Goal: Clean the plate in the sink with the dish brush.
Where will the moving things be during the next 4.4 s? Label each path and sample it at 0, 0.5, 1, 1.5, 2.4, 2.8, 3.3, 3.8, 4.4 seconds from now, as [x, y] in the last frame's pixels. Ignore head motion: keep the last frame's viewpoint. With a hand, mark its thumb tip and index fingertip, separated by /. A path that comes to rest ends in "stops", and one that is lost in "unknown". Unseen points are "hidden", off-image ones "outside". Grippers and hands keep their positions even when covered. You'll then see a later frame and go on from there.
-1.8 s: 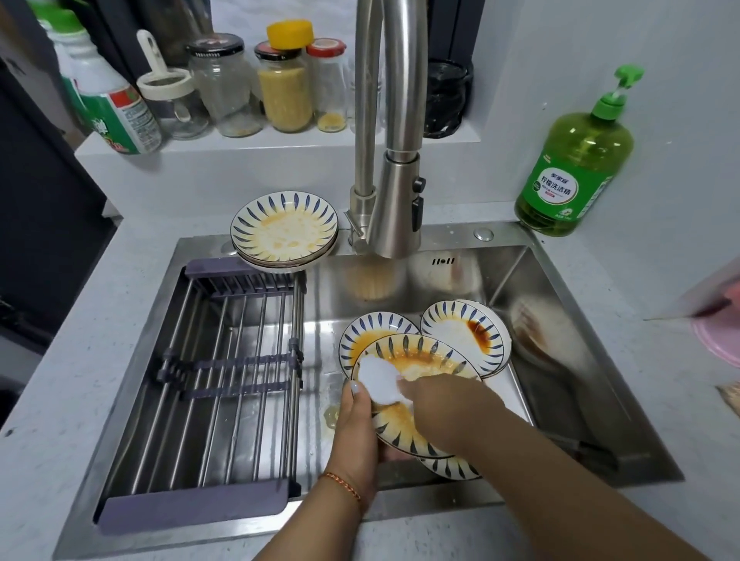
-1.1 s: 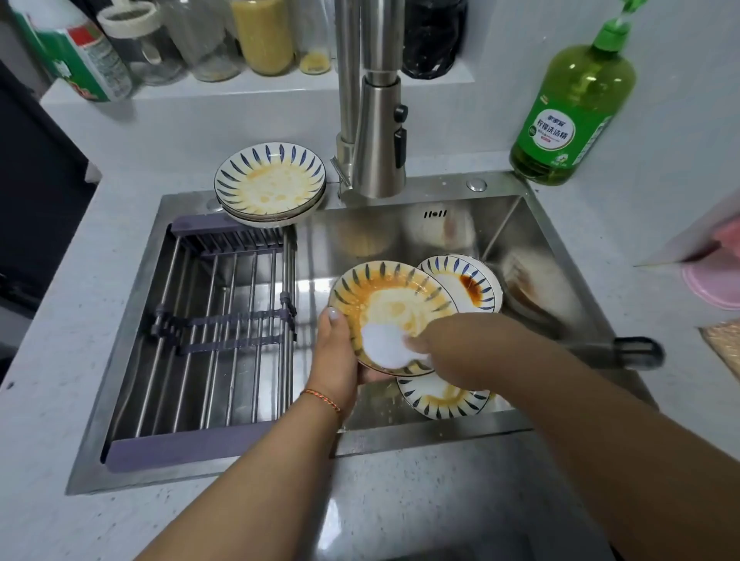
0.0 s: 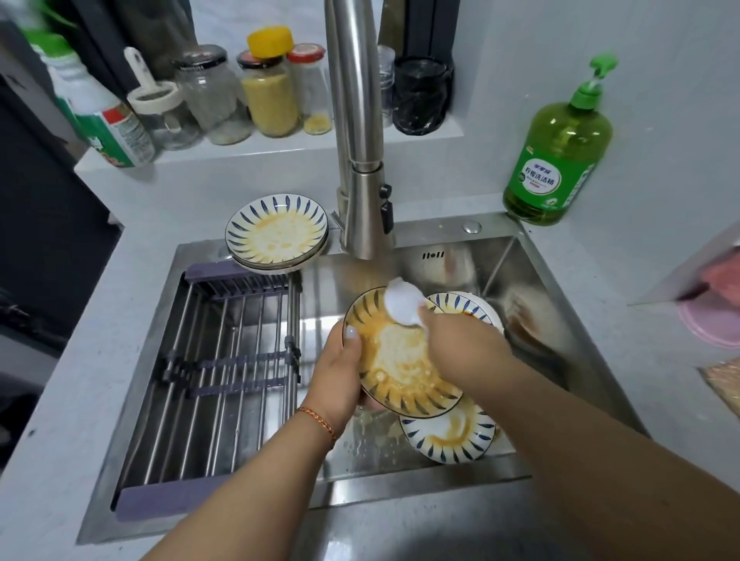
white dish brush with dark handle: [409, 307] [432, 365] [476, 387] [471, 401] [415, 329] [444, 330] [453, 431] [470, 338] [389, 318]
blue-striped plate smeared with sauce: [401, 353] [381, 341] [407, 352] [399, 361] [394, 386] [387, 382] [382, 341] [394, 373] [367, 362]
left hand: [354, 320]/[373, 320] [343, 327]/[353, 315] [362, 363]/[378, 369] [391, 430]/[406, 389] [398, 377]/[391, 345] [393, 382]/[378, 357] [392, 351]/[359, 325] [392, 376]/[384, 339] [378, 358]/[367, 337]
right hand: [445, 334]/[416, 297] [463, 371]/[435, 352] [453, 360]/[452, 351] [443, 354]/[444, 359] [439, 359]/[432, 361] [467, 349]/[452, 351] [421, 352]/[421, 369] [428, 362]/[435, 321] [428, 351]/[388, 297]

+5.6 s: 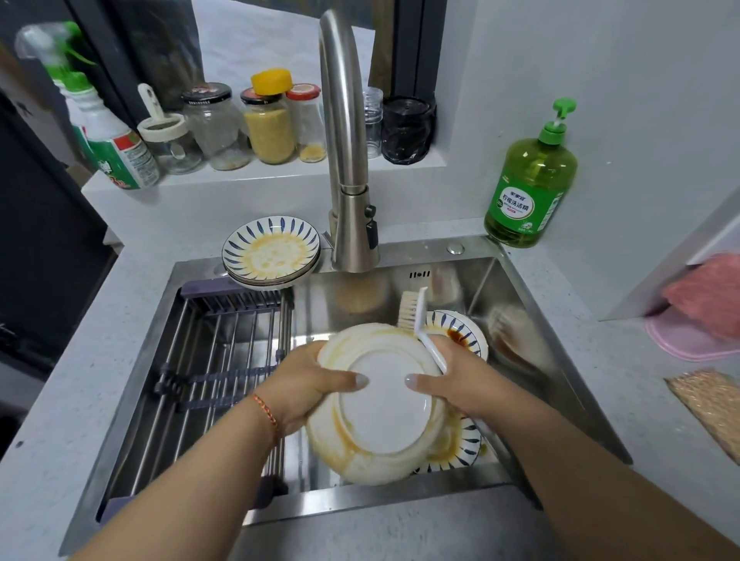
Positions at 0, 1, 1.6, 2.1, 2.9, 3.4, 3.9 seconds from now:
white dish brush with dark handle: [434, 349] [372, 333] [406, 332] [381, 368] [399, 356] [388, 380] [432, 359]
blue-striped plate smeared with sauce: [377, 403] [360, 389] [356, 368] [347, 363] [341, 356] [326, 355] [309, 345]
left hand: [366, 389]/[364, 362] [372, 383]/[361, 357] [347, 361]/[330, 340] [343, 351]/[325, 333] [330, 352]/[316, 327] [316, 344]/[299, 332] [312, 337]/[286, 318]
right hand: [400, 377]/[410, 344] [396, 356]/[375, 323] [435, 363]/[414, 314] [426, 409]/[392, 346] [434, 382]/[408, 337] [422, 419]/[397, 359] [443, 376]/[436, 345]

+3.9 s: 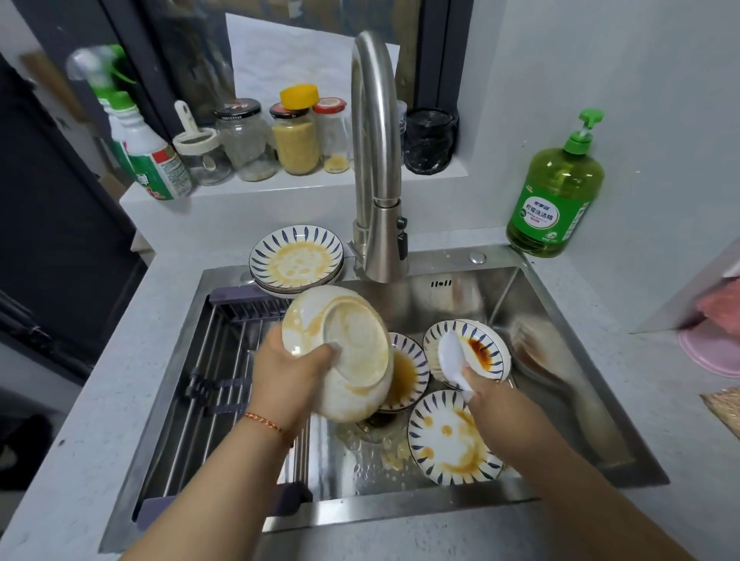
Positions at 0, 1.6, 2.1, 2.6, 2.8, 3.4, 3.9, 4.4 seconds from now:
white dish brush with dark handle: [458, 369] [478, 374] [499, 378] [519, 387] [508, 400] [471, 383] [453, 370] [421, 350]
blue-striped plate smeared with sauce: [338, 353] [296, 251] stops
blue-striped plate with sauce spots: [453, 436] [453, 436] [453, 436] [461, 420] [453, 414] [437, 388] [429, 387] [440, 372]
left hand: [341, 346]/[315, 327] [316, 290]/[312, 264] unknown
right hand: [469, 387]/[461, 355] [487, 389]/[478, 360] [516, 397]/[502, 371] [532, 404]/[518, 378] [526, 414]/[510, 390] [495, 402]/[481, 379] [483, 391]/[460, 366] [460, 381]/[434, 332]

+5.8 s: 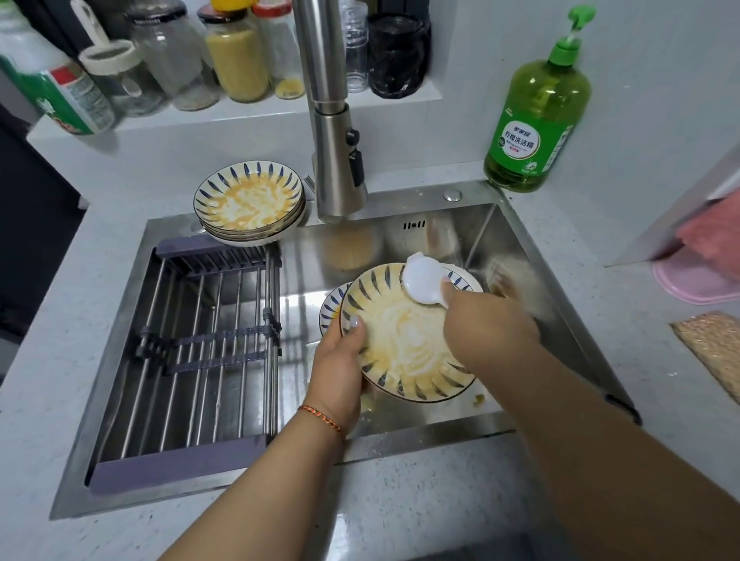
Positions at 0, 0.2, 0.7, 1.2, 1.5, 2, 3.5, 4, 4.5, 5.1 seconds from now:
white dish brush with dark handle: [430, 286] [382, 314] [400, 291] [398, 293] [442, 357] [480, 372] [407, 289] [462, 379] [456, 302] [395, 283]
blue-striped plate with sauce spots: [410, 332] [413, 333] [414, 333] [425, 338] [390, 325] [411, 326] [385, 340] [373, 306] [387, 350] [377, 346]
left hand: [363, 314]/[375, 303] [353, 305]/[373, 304] [349, 300]/[370, 299] [355, 308]/[379, 307] [319, 302]/[344, 299] [352, 313]/[376, 323] [390, 342]/[372, 317] [367, 309]/[340, 289] [384, 342]/[383, 310] [382, 326]/[373, 305]
right hand: [462, 311]/[442, 264] [428, 344]/[392, 290] [448, 312]/[408, 273] [445, 313]/[411, 276] [474, 351]/[438, 333] [456, 338]/[454, 328] [428, 307]/[416, 274] [425, 306]/[427, 317] [422, 325]/[423, 288] [426, 312]/[399, 267]

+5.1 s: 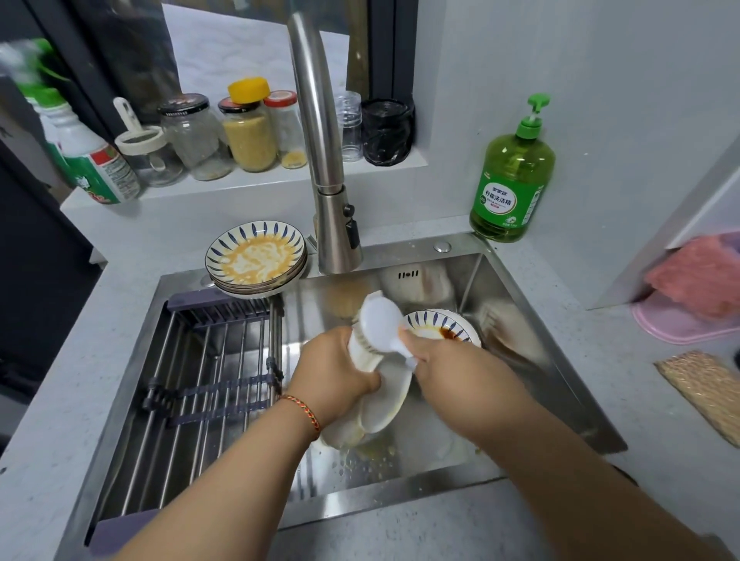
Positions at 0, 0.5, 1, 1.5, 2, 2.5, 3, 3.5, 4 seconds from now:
white dish brush with dark handle: [390, 332] [384, 334] [449, 430] [441, 358] [406, 327] [433, 347] [416, 322] [415, 317] [383, 326]
blue-striped plate with sauce spots: [372, 391] [371, 394] [358, 351] [380, 414] [366, 377] [357, 369] [362, 379] [351, 355] [354, 355]
left hand: [379, 373]/[370, 353] [381, 381]/[369, 357] [347, 357]/[327, 334] [369, 398]/[365, 368] [374, 375]/[359, 350] [361, 370]/[337, 342] [369, 379]/[345, 350] [339, 349]/[323, 327] [349, 353]/[334, 324]
right hand: [419, 359]/[393, 317] [418, 363]/[389, 315] [411, 363]/[410, 380] [413, 387]/[415, 357] [429, 351]/[408, 323] [442, 357]/[430, 367] [433, 339]/[426, 348] [440, 347]/[418, 309] [415, 355]/[393, 306]

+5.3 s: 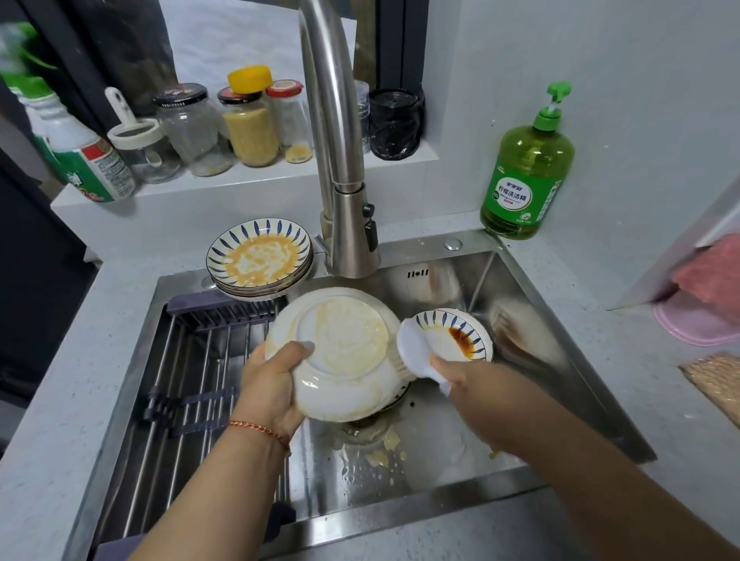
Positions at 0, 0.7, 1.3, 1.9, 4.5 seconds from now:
white dish brush with dark handle: [424, 359] [454, 357] [447, 381] [460, 364] [482, 394]
blue-striped plate with sauce spots: [338, 354] [362, 357] [273, 302] [257, 264] [251, 250]
left hand: [314, 347]/[304, 333] [348, 359]/[330, 340] [248, 367]/[256, 323] [248, 287]/[269, 268] [379, 353]/[374, 355]
right hand: [445, 373]/[421, 346] [475, 379]/[456, 348] [464, 390]/[443, 355] [469, 377]/[453, 346] [493, 404]/[482, 370]

